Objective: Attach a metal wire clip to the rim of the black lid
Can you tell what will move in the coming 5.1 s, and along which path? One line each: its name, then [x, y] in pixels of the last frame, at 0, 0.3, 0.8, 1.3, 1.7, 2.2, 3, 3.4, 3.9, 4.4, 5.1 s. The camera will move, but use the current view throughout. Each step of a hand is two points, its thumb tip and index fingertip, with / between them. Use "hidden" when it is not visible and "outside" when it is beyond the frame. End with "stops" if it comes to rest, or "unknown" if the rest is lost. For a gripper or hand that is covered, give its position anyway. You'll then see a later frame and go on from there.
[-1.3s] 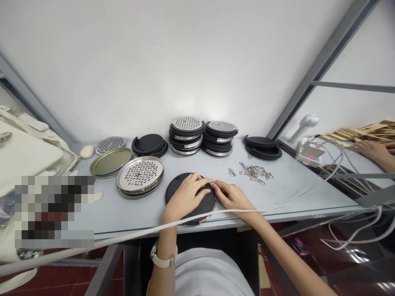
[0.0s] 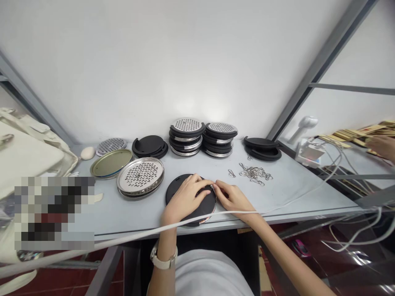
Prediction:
right hand: [215, 187]/[216, 195] [215, 188]/[218, 196] [214, 187]/[217, 196] [214, 188]/[218, 196] [214, 187]/[217, 195] [214, 189]/[216, 195] [214, 188]/[220, 195] [214, 187]/[217, 194] [214, 188]/[218, 196] [214, 188]/[220, 196] [216, 186]/[224, 195]

